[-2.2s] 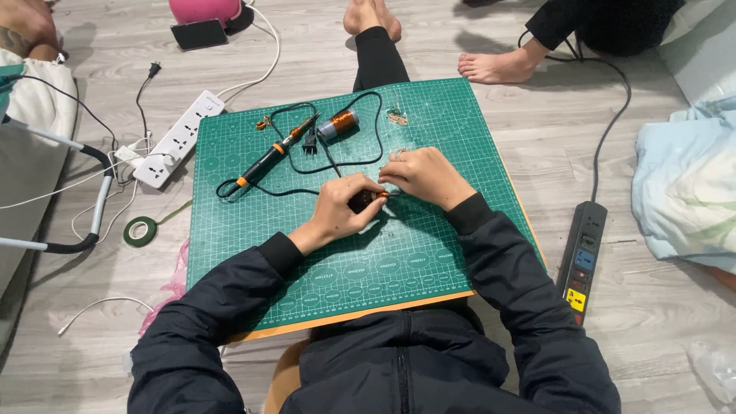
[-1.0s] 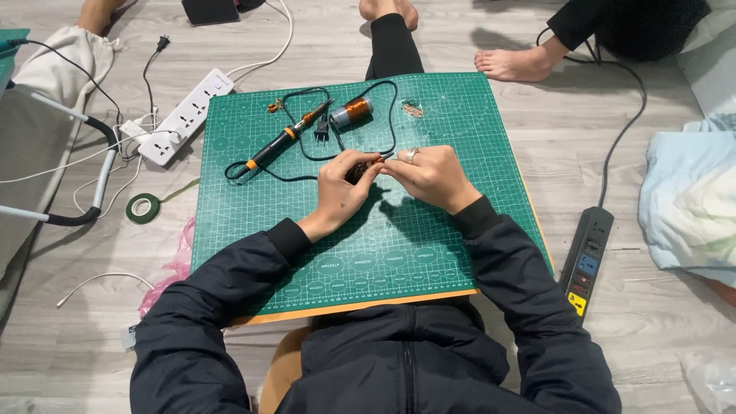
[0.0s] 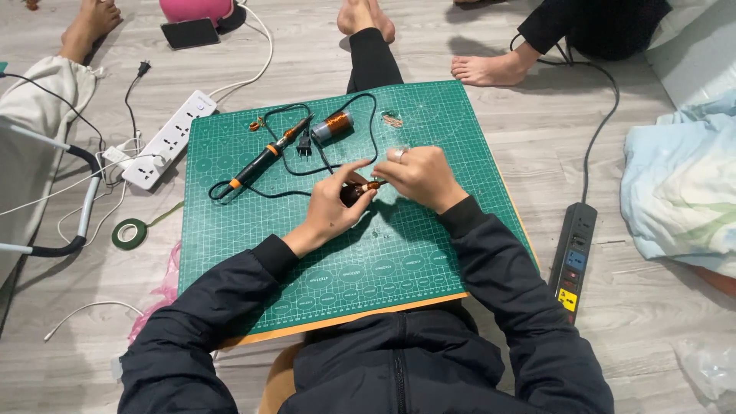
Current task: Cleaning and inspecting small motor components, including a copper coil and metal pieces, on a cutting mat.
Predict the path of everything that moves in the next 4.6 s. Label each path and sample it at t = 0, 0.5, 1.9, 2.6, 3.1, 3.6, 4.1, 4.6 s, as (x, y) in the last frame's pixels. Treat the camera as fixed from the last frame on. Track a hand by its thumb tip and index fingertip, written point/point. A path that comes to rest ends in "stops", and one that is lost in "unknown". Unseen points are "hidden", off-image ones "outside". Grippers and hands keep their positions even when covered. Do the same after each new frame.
motor armature with copper coil: (360, 191) (341, 177) (359, 194) (338, 178) (356, 193) (349, 185) (355, 192) (350, 184)
left hand: (372, 190)/(368, 163) (354, 170)/(355, 163) (373, 193)/(374, 183) (353, 168)/(354, 159) (371, 191)/(366, 162) (364, 179)/(365, 171) (371, 191)/(374, 182) (364, 179)/(365, 171)
right hand: (374, 165)/(377, 167) (371, 172)/(364, 178) (378, 168)/(376, 169) (372, 177)/(362, 179) (375, 167)/(372, 171) (371, 171)/(369, 176) (380, 177)/(374, 174) (368, 175)/(367, 179)

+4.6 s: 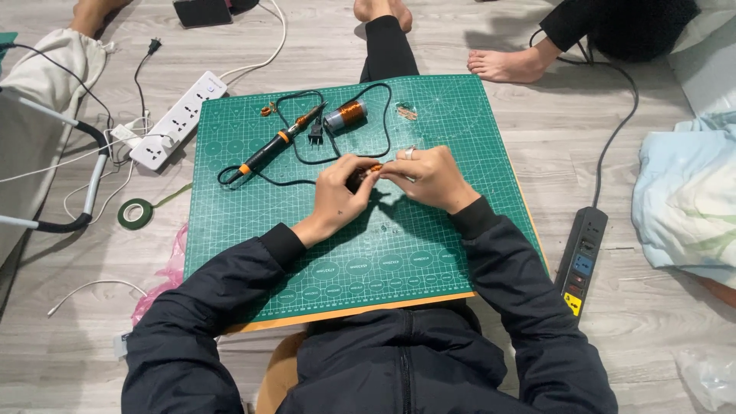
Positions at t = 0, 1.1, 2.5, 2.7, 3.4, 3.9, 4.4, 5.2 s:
motor armature with copper coil: (362, 176) (375, 182) (369, 181) (369, 184) (369, 180) (358, 167) (378, 192) (369, 180)
left hand: (376, 171)/(378, 164) (389, 181)/(387, 168) (383, 178)/(386, 169) (382, 181)/(386, 170) (381, 177)/(382, 163) (369, 164)/(371, 154) (390, 191)/(395, 182) (382, 179)/(383, 169)
right hand: (382, 167)/(380, 172) (389, 161)/(392, 165) (393, 172)/(391, 169) (391, 166)/(392, 167) (382, 166)/(390, 168) (387, 169)/(380, 172) (392, 169)/(399, 167) (386, 163)/(399, 166)

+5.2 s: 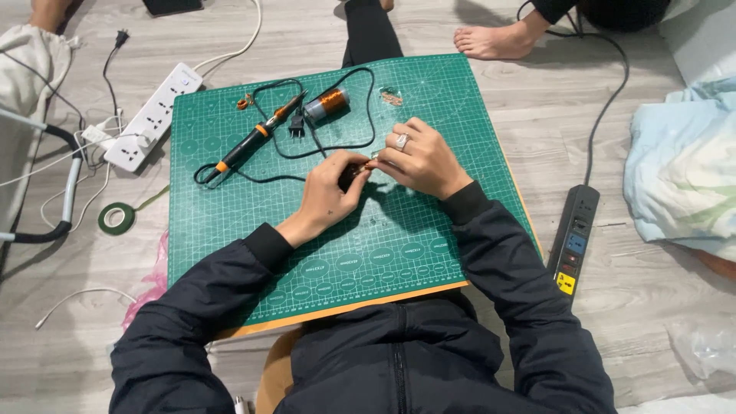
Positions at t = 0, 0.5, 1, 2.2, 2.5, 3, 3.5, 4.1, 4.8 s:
motor armature with copper coil: (353, 173) (352, 164) (362, 175) (349, 168) (351, 170) (360, 180) (353, 172) (340, 162) (356, 180)
left hand: (367, 171)/(367, 160) (363, 159)/(364, 148) (371, 174)/(373, 160) (362, 164)/(364, 152) (364, 168)/(369, 158) (373, 181)/(370, 150) (367, 168)/(368, 159) (354, 156)/(354, 145) (373, 182)/(372, 166)
right hand: (369, 155)/(383, 156) (374, 160)/(373, 163) (377, 147)/(375, 148) (380, 160)/(374, 164) (384, 160)/(377, 161) (375, 147)/(390, 156) (374, 153)/(391, 163) (374, 162)/(370, 168) (374, 160)/(377, 157)

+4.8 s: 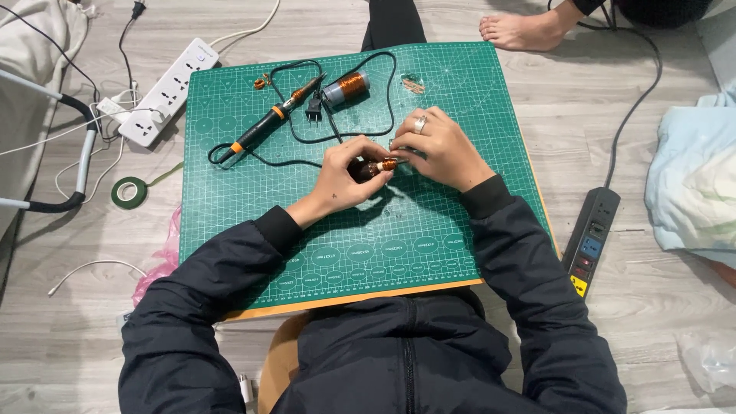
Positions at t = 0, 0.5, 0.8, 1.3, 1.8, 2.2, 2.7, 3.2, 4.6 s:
motor armature with copper coil: (371, 168) (374, 172) (377, 167) (363, 153) (358, 157) (361, 161) (357, 157) (365, 161) (317, 143)
left hand: (389, 171)/(390, 154) (390, 175)/(383, 151) (388, 168)/(386, 148) (376, 147)/(376, 138) (376, 151)/(374, 139) (377, 156)/(383, 145) (377, 157)/(377, 146) (359, 131)/(380, 133) (283, 108)/(295, 107)
right hand: (391, 148)/(395, 145) (383, 145)/(390, 145) (386, 143)/(396, 143) (385, 151)/(385, 151) (380, 151)/(385, 154) (391, 148)/(400, 154) (382, 146)/(405, 153) (380, 141)/(394, 145) (350, 195)/(350, 195)

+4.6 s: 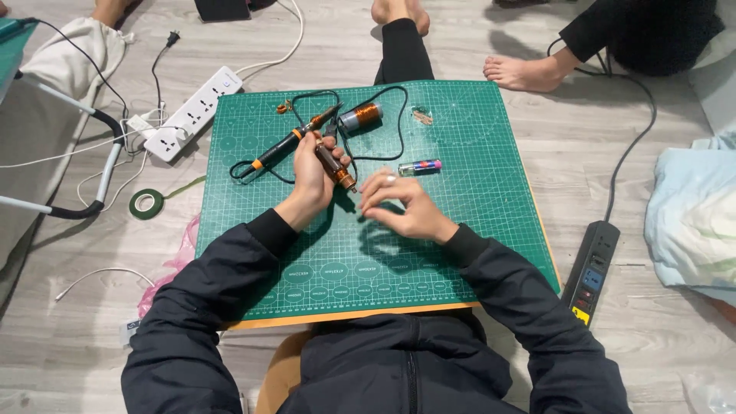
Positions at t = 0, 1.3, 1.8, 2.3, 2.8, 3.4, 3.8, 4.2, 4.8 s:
motor armature with copper coil: (333, 164) (286, 139) (286, 137) (286, 138) (285, 142) (336, 179) (359, 164) (369, 176) (382, 178)
left hand: (304, 132)/(315, 132) (247, 124)/(261, 123) (227, 121)/(240, 119) (230, 117)/(240, 116) (254, 108)/(267, 108) (345, 142)/(354, 152) (361, 160)/(372, 166) (372, 172)/(382, 173) (384, 176)/(389, 172)
right hand: (364, 213)/(364, 213) (386, 190)/(386, 206) (383, 190)/(378, 203) (418, 161)/(410, 175) (480, 112)/(470, 114) (486, 143)/(482, 115) (392, 171)/(387, 160) (386, 180)/(383, 181) (396, 173)/(389, 164)

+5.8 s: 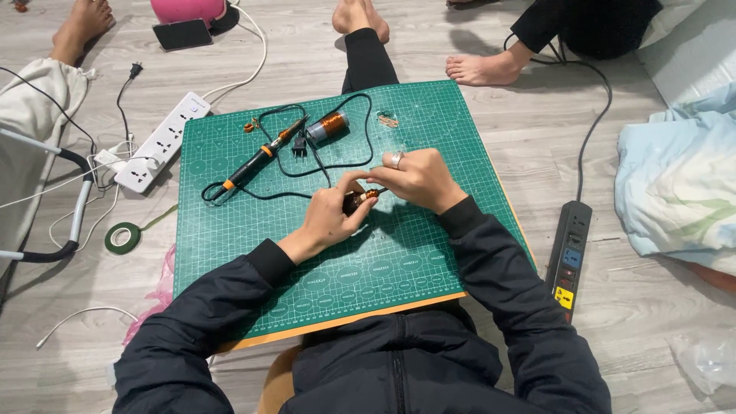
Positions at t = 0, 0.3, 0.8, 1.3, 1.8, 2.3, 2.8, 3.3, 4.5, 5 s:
motor armature with copper coil: (358, 199) (354, 194) (341, 180) (342, 183) (357, 199) (347, 189) (341, 180) (357, 199) (345, 187) (352, 198)
left hand: (373, 199)/(367, 175) (369, 194)/(366, 181) (355, 175)/(352, 169) (356, 176)/(354, 169) (372, 199)/(364, 179) (364, 184)/(360, 178) (354, 175)/(352, 169) (373, 201)/(365, 176) (361, 182)/(359, 174) (372, 197)/(368, 188)
right hand: (370, 171)/(375, 173) (370, 174)/(373, 179) (377, 171)/(358, 174) (376, 181)/(364, 183) (372, 173)/(376, 175) (367, 178)/(364, 179) (372, 179)/(363, 184) (372, 170)/(375, 172) (378, 188)/(367, 187) (380, 185)/(373, 185)

